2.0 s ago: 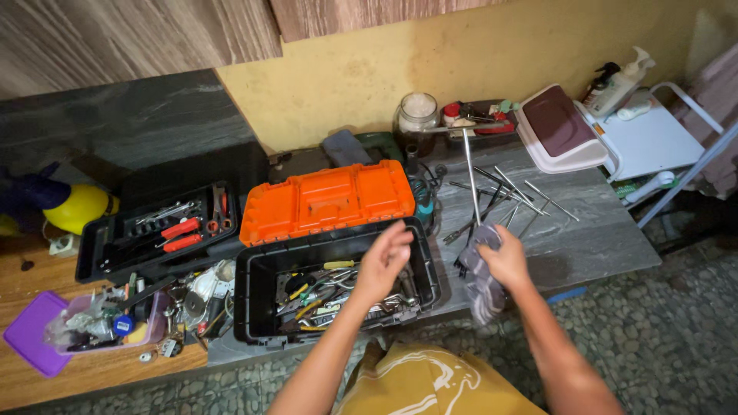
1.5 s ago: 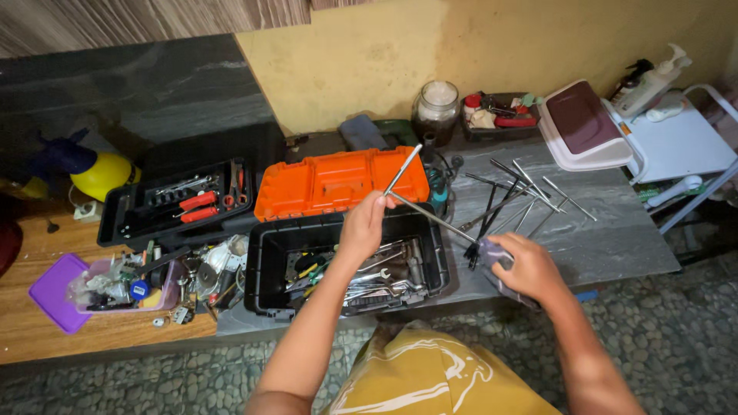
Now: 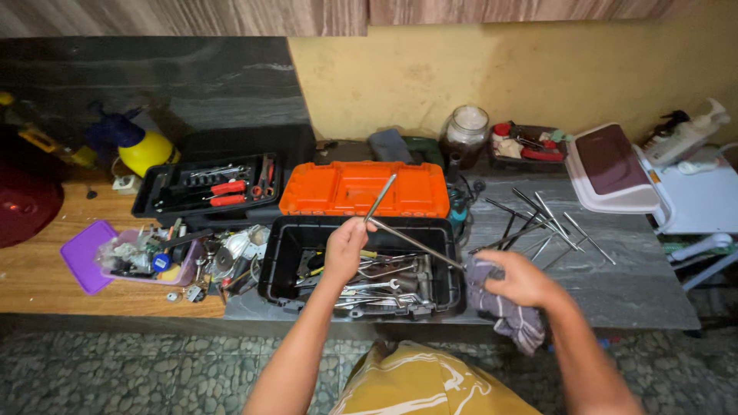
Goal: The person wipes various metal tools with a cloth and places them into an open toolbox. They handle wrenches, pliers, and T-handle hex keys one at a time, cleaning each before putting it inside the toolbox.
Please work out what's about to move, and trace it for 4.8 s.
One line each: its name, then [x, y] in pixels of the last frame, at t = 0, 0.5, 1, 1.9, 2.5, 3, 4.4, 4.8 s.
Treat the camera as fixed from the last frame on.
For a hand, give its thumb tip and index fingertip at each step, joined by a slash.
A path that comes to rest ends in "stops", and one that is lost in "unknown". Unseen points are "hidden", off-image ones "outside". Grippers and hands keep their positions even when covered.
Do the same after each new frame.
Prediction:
purple striped cloth: [503, 304] [428, 296] [464, 220] [440, 262] [557, 240] [539, 276] [499, 270] [500, 262]
silver T-handle wrench: [415, 243] [386, 210] [399, 210] [411, 281] [390, 261] [393, 273] [380, 263] [380, 263]
left hand: [362, 223]/[372, 230] [371, 213]/[359, 190] [394, 227]/[405, 214] [408, 286]/[414, 278] [394, 258]/[398, 256] [407, 273]/[408, 276] [449, 248]/[455, 243] [433, 244]/[439, 238]
right hand: [484, 281]/[474, 256] [419, 274]/[416, 257] [463, 214]/[482, 195] [435, 222]/[435, 214] [603, 212]/[597, 204] [582, 251]/[580, 243] [519, 238]/[516, 245] [510, 228]/[522, 239]

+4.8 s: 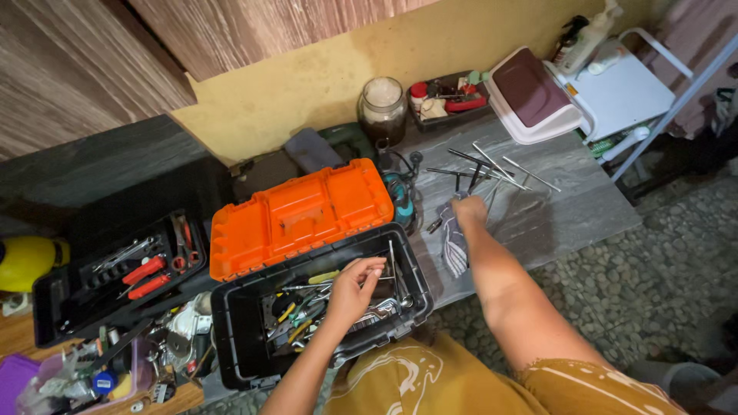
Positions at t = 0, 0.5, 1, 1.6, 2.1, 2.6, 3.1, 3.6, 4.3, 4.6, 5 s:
purple striped cloth: [453, 236] [450, 236] [449, 234] [458, 225] [466, 231] [377, 278] [372, 253] [298, 347] [303, 375] [295, 297] [294, 324]
silver T-handle wrench: hidden [475, 189] [472, 183] [487, 156] [464, 212] [402, 208] [358, 266] [306, 254] [193, 329] [222, 321] [279, 337]
left hand: [379, 270]/[383, 261] [382, 276]/[385, 267] [377, 280]/[381, 270] [416, 254]/[418, 242] [422, 279]/[418, 289] [365, 274]/[375, 284] [334, 328]/[343, 332] [286, 319]/[291, 301] [162, 302]/[182, 297] [229, 324]/[250, 320] [282, 346]/[285, 344]
right hand: [451, 200]/[465, 205] [457, 198]/[465, 203] [457, 197]/[475, 190] [462, 202]/[478, 177] [488, 178]/[495, 161] [384, 240]/[374, 230] [384, 190]/[372, 194] [275, 314]/[276, 299] [281, 363]/[280, 343] [285, 280]/[294, 255] [259, 293]/[268, 277]

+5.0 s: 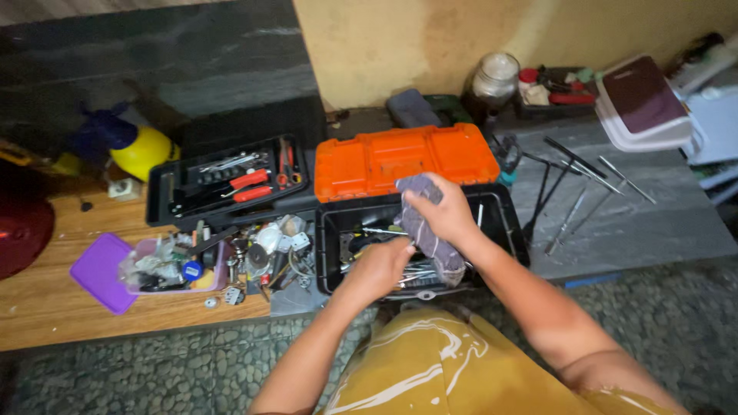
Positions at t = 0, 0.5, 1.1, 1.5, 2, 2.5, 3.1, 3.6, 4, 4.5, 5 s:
purple striped cloth: [429, 233] [528, 204] [615, 249] [615, 246] [623, 248] [574, 265] [544, 243] [549, 247] [547, 245] [545, 251] [575, 262]
silver T-handle wrench: [409, 242] [430, 227] [439, 241] [441, 242] [447, 237] [457, 228] hidden hidden hidden hidden hidden
black T-handle wrench: [539, 202] [539, 202] [539, 202] [539, 202] [539, 202] [539, 202] [539, 202] [547, 198] [543, 195] [534, 195] [573, 198]
left hand: [410, 251]/[407, 253] [445, 229]/[449, 224] [460, 246]/[459, 245] [458, 251]/[458, 250] [484, 243]/[486, 213] [503, 228]/[490, 227] [498, 226]/[486, 227] [496, 225]/[487, 226] [500, 228]/[491, 227] [499, 232]/[491, 229] [537, 210]/[538, 206]
right hand: [407, 196]/[413, 186] [573, 156]/[568, 159] [679, 221]/[674, 216] [673, 217]/[667, 213] [682, 224]/[679, 219] [607, 231]/[602, 232] [536, 221]/[555, 218] [545, 212]/[558, 208] [546, 211]/[543, 212] [539, 216]/[536, 212] [576, 235]/[580, 228]

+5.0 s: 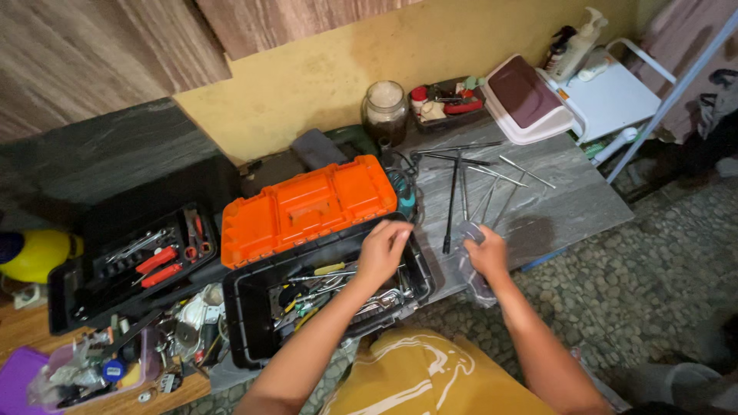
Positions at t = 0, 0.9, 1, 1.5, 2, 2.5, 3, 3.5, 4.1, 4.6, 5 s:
purple striped cloth: [474, 265] [475, 272] [475, 269] [468, 280] [454, 252] [387, 238] [460, 200] [483, 246] [495, 257] [498, 267] [500, 280]
black T-handle wrench: [465, 202] [464, 269] [449, 244] [406, 213] [354, 199] [388, 252] [353, 267] [368, 287] [368, 280] stops
left hand: [406, 234]/[407, 230] [426, 231]/[428, 227] [407, 218]/[410, 216] [335, 203]/[314, 196] [353, 187]/[362, 176] [399, 259]/[399, 257] [377, 260]/[375, 262] [383, 287]/[381, 290] [396, 281]/[392, 274] [397, 254]/[392, 268] [404, 254]/[394, 268]
right hand: [468, 240]/[471, 232] [450, 252]/[445, 242] [455, 263]/[449, 252] [454, 265]/[454, 253] [445, 222]/[444, 214] [374, 228]/[377, 215] [475, 153]/[478, 172] [492, 208]/[497, 219] [503, 219]/[500, 220] [506, 230]/[506, 236] [499, 241]/[498, 243]

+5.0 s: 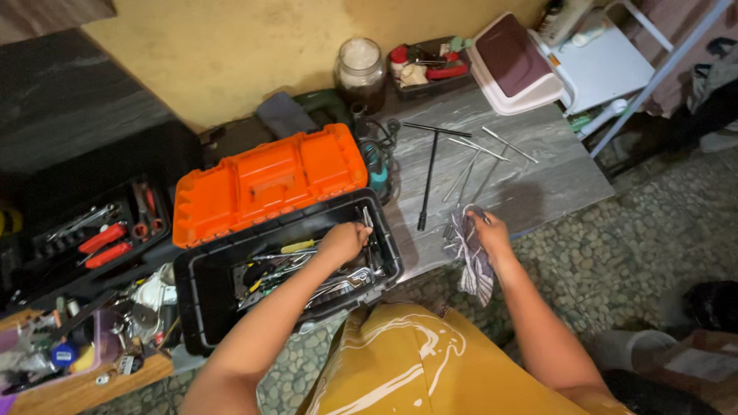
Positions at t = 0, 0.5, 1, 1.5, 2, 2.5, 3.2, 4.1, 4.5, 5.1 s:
purple striped cloth: [470, 254] [466, 214] [455, 203] [467, 212] [474, 254] [444, 236] [440, 251] [471, 239] [436, 249] [464, 217]
silver T-handle wrench: [459, 178] [459, 178] [473, 170] [471, 168] [439, 217] [452, 232] [443, 238] [377, 226] [409, 234] [315, 262]
left hand: [371, 229]/[361, 243] [396, 214]/[395, 211] [406, 214]/[405, 210] [409, 203]/[409, 191] [409, 199]/[400, 203] [423, 225]/[416, 223] [414, 230]/[408, 230] [372, 191]/[386, 193] [419, 236]/[418, 234] [340, 254]/[340, 252]
right hand: [471, 214]/[470, 216] [461, 180]/[473, 187] [458, 180]/[463, 181] [457, 186]/[465, 179] [467, 235]/[473, 225] [435, 222]/[449, 209] [428, 235]/[432, 218] [482, 204]/[487, 191] [414, 215]/[422, 195] [471, 176]/[471, 169]

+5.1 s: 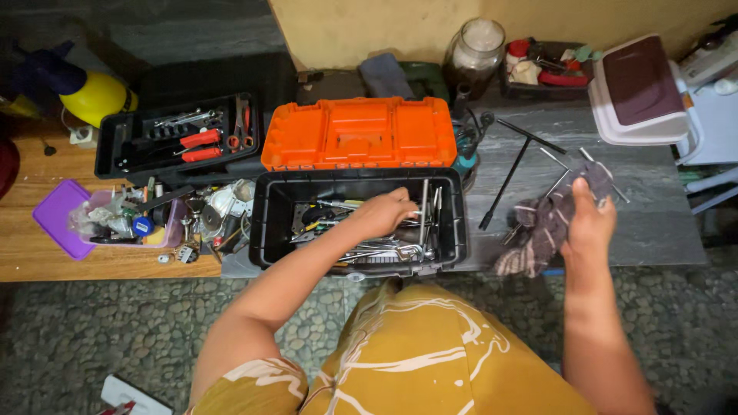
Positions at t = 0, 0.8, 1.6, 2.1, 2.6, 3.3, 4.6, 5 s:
purple striped cloth: [553, 221] [523, 254] [506, 258] [504, 262] [501, 262] [504, 263] [542, 225] [552, 224]
silver T-handle wrench: [386, 217] [380, 213] [382, 230] [378, 235] [383, 230] [394, 231] hidden hidden
slim silver T-handle wrench: [573, 195] [573, 195] [573, 195] [573, 195] [573, 195] [573, 195] [583, 190] [603, 174]
left hand: [413, 217]/[413, 215] [407, 207]/[412, 201] [399, 241]/[407, 236] [400, 245]/[397, 243] [417, 231]/[410, 235] [420, 240]/[411, 238] [483, 200]/[483, 198] [504, 178]/[509, 171]
right hand: [579, 182]/[581, 175] [544, 219]/[543, 216] [528, 224]/[526, 223] [526, 228]/[524, 226] [523, 229]/[522, 228] [528, 229]/[526, 228] [566, 195]/[575, 201] [571, 200]/[584, 201]

